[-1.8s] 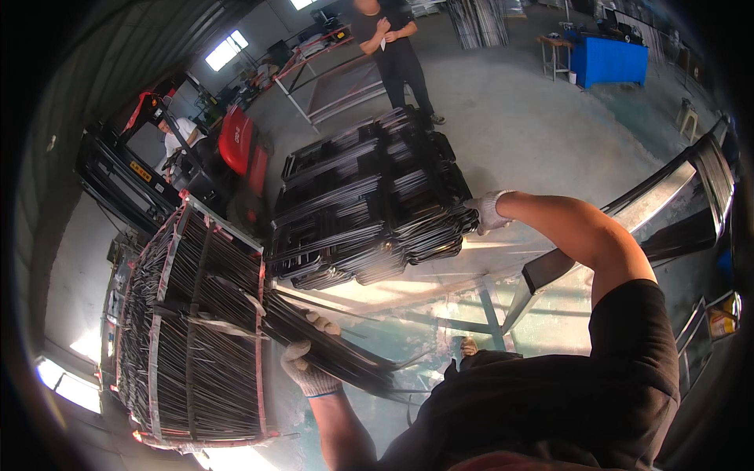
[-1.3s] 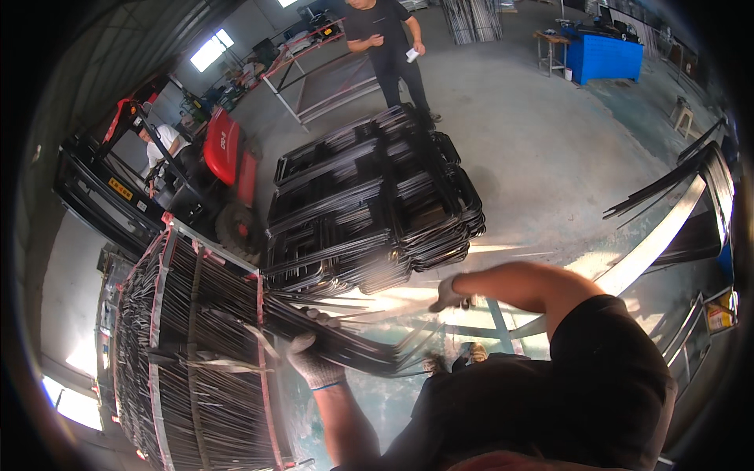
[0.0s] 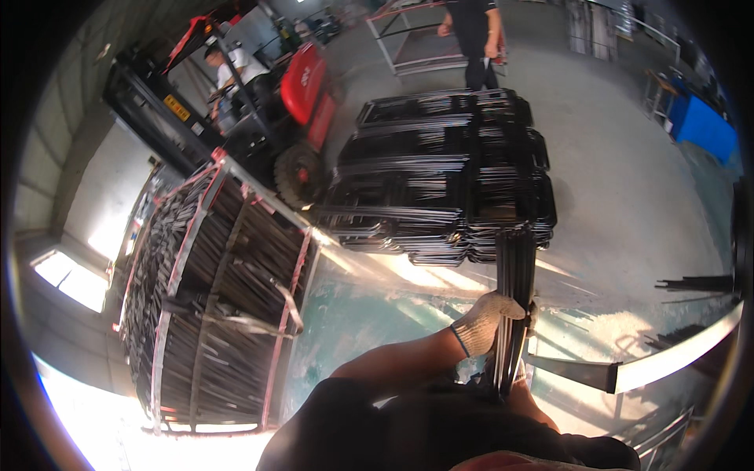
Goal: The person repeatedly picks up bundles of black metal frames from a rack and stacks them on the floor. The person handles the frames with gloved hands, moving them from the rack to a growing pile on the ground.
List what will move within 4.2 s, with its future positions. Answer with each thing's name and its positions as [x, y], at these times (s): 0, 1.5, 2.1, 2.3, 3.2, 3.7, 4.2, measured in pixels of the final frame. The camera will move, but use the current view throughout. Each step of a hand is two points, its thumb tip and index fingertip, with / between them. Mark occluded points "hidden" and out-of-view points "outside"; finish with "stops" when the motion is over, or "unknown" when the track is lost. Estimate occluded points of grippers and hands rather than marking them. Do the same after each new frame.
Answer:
bundle of black U-shaped metal frames: [512, 306] [506, 151] [573, 118] [598, 105] [539, 56] [508, 86] [495, 97]
left hand: [519, 315]/[532, 300] [487, 164]/[517, 172] [529, 71]/[572, 101] [571, 76]/[589, 103] [555, 97]/[547, 94] [540, 113]/[533, 114] [525, 134]/[525, 135]
right hand: [505, 346]/[492, 344] [559, 219]/[561, 232] [613, 175]/[616, 183] [636, 158]/[640, 163] [595, 79]/[596, 75] [542, 67]/[540, 64] [514, 87]/[507, 84]

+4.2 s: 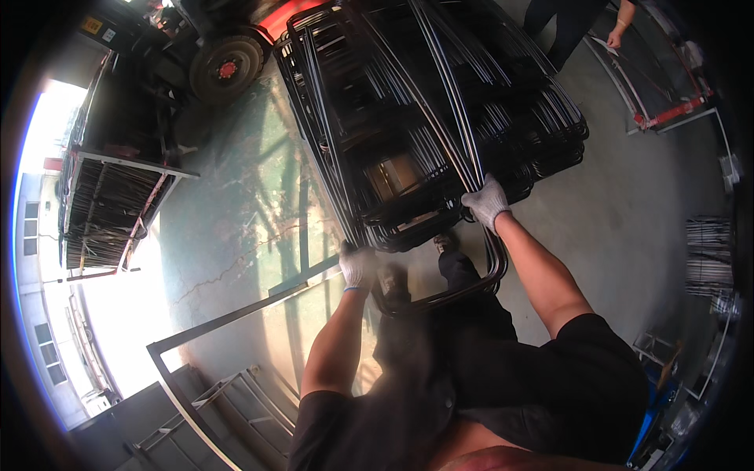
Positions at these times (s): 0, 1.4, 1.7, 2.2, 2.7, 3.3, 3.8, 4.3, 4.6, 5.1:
bundle of black U-shaped metal frames: [406, 177] [387, 149] [387, 127] [382, 101] [336, 112] stops
bundle of black U-shaped metal frames: hidden hidden hidden hidden hidden outside outside outside [263, 448] [250, 457]
left hand: [367, 249]/[368, 249] [368, 190]/[355, 189] [359, 182]/[350, 187] [362, 211]/[348, 215] [394, 255]/[383, 258] [445, 384]/[440, 382] [395, 467]/[387, 465] outside outside outside
right hand: [465, 198]/[471, 183] [442, 150]/[448, 135] [427, 143]/[447, 122] [446, 120]/[454, 110] [493, 192]/[492, 185] [342, 373]/[331, 364] outside/[301, 466] outside [267, 451]/[265, 438] outside/[289, 467]

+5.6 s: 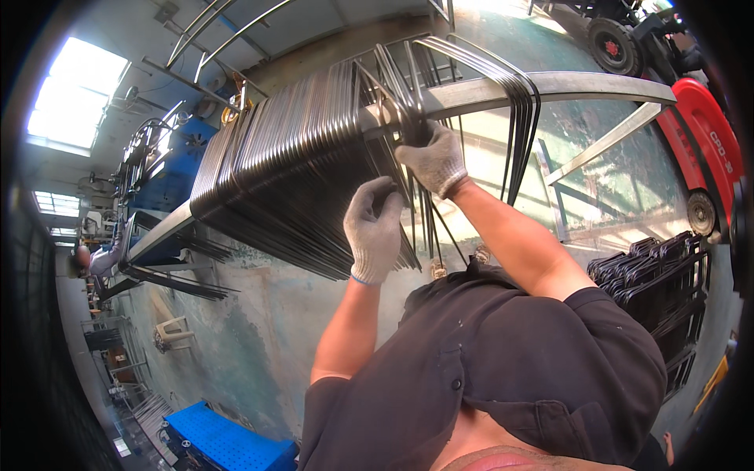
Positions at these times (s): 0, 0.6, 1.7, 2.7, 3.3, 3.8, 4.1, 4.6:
bundle of black U-shaped metal frames: [418, 124] [458, 109] [476, 90] [487, 99] [475, 77] [519, 74] [534, 76] [627, 72]
left hand: [399, 194]/[393, 179] [397, 127]/[391, 115] [369, 90]/[367, 90] [402, 79]/[388, 80] [453, 43]/[469, 57] [516, 34]/[534, 44] [539, 36]/[557, 49] [619, 24]/[627, 38]
right hand: [400, 150]/[399, 137] [428, 115]/[431, 110] [453, 78]/[465, 83] [467, 124]/[481, 119] [445, 151]/[475, 116] [464, 128]/[480, 107] [485, 129]/[484, 116] [617, 123]/[613, 109]

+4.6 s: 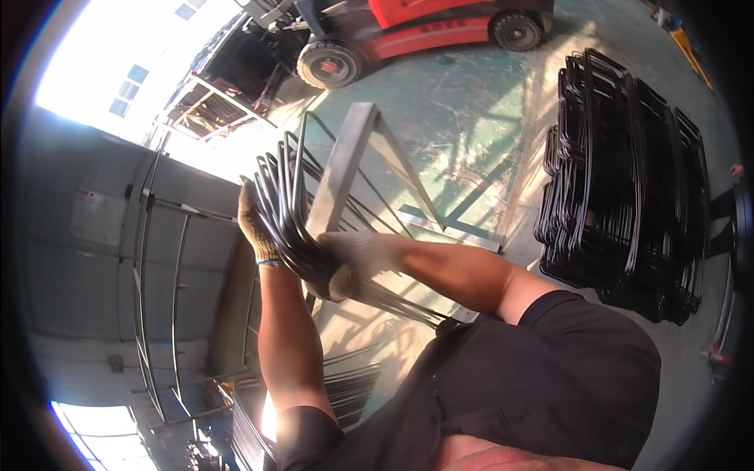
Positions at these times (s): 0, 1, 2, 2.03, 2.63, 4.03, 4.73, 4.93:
bundle of black U-shaped metal frames: [295, 230] [378, 135] [357, 258] [358, 259] [373, 284] [666, 240] [650, 240] [655, 241]
left hand: [247, 182]/[271, 163] [458, 62]/[456, 50] [465, 360]/[463, 302] [483, 365]/[485, 307] [500, 457]/[486, 450] [634, 325]/[633, 322] [628, 307]/[626, 307] [636, 300]/[632, 301]
right hand: [339, 300]/[324, 293] [497, 178]/[453, 192] [495, 248]/[477, 260] [487, 250]/[474, 263] [540, 251]/[541, 257] [679, 242]/[678, 245] [661, 251]/[664, 249] [659, 247]/[663, 248]

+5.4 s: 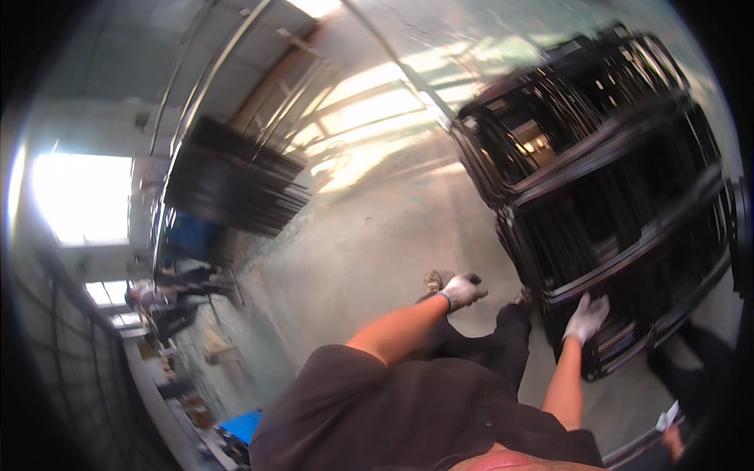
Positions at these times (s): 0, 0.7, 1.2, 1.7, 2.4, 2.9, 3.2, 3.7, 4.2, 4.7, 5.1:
bundle of black U-shaped metal frames: hidden [245, 146] [245, 146] [245, 136] [229, 129] [224, 121] [217, 125] [212, 140] [212, 138] [219, 129] [224, 105]
left hand: [486, 292]/[478, 283] [291, 224]/[296, 222] [250, 213]/[253, 212] [241, 195]/[244, 193] [218, 177]/[220, 173] [219, 178]/[220, 174] [220, 177]/[221, 173] [209, 169]/[208, 164] [206, 152]/[205, 154] [214, 130]/[217, 128] [214, 99]/[224, 89]
right hand: [588, 293]/[605, 293] [347, 184]/[357, 167] [211, 157]/[216, 134] [224, 146]/[225, 143] [212, 143]/[213, 140] [215, 130]/[219, 121] [209, 161]/[214, 147] [212, 153]/[213, 147] [219, 138]/[227, 121] [236, 145]/[239, 141] [243, 126]/[240, 116]

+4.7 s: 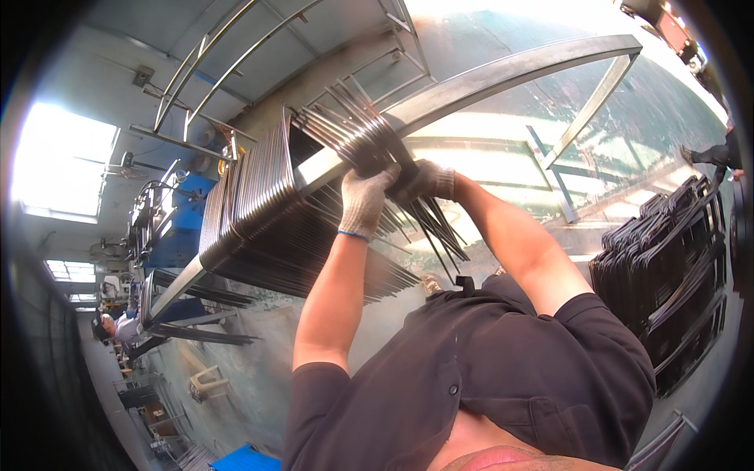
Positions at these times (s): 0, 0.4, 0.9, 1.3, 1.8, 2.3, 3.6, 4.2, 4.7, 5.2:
bundle of black U-shaped metal frames: [383, 159] [462, 137] [593, 99] [645, 79] [655, 110] [666, 173] [624, 381] [648, 411] [660, 399] [666, 387]
left hand: [395, 166]/[391, 159] [478, 123]/[482, 108] [618, 111]/[620, 106] [654, 108]/[657, 105] [635, 129]/[626, 131] [663, 144]/[664, 142] [599, 462]/[582, 463] outside/[569, 466] [590, 433]/[591, 425] [612, 419]/[611, 417]
right hand: [399, 198]/[394, 187] [454, 184]/[440, 157] [591, 129]/[579, 113] [668, 63]/[636, 45] [659, 98]/[651, 93] [662, 171]/[653, 182] [606, 320]/[605, 323] [666, 380]/[663, 383] [662, 415]/[662, 415] [663, 404]/[662, 406]

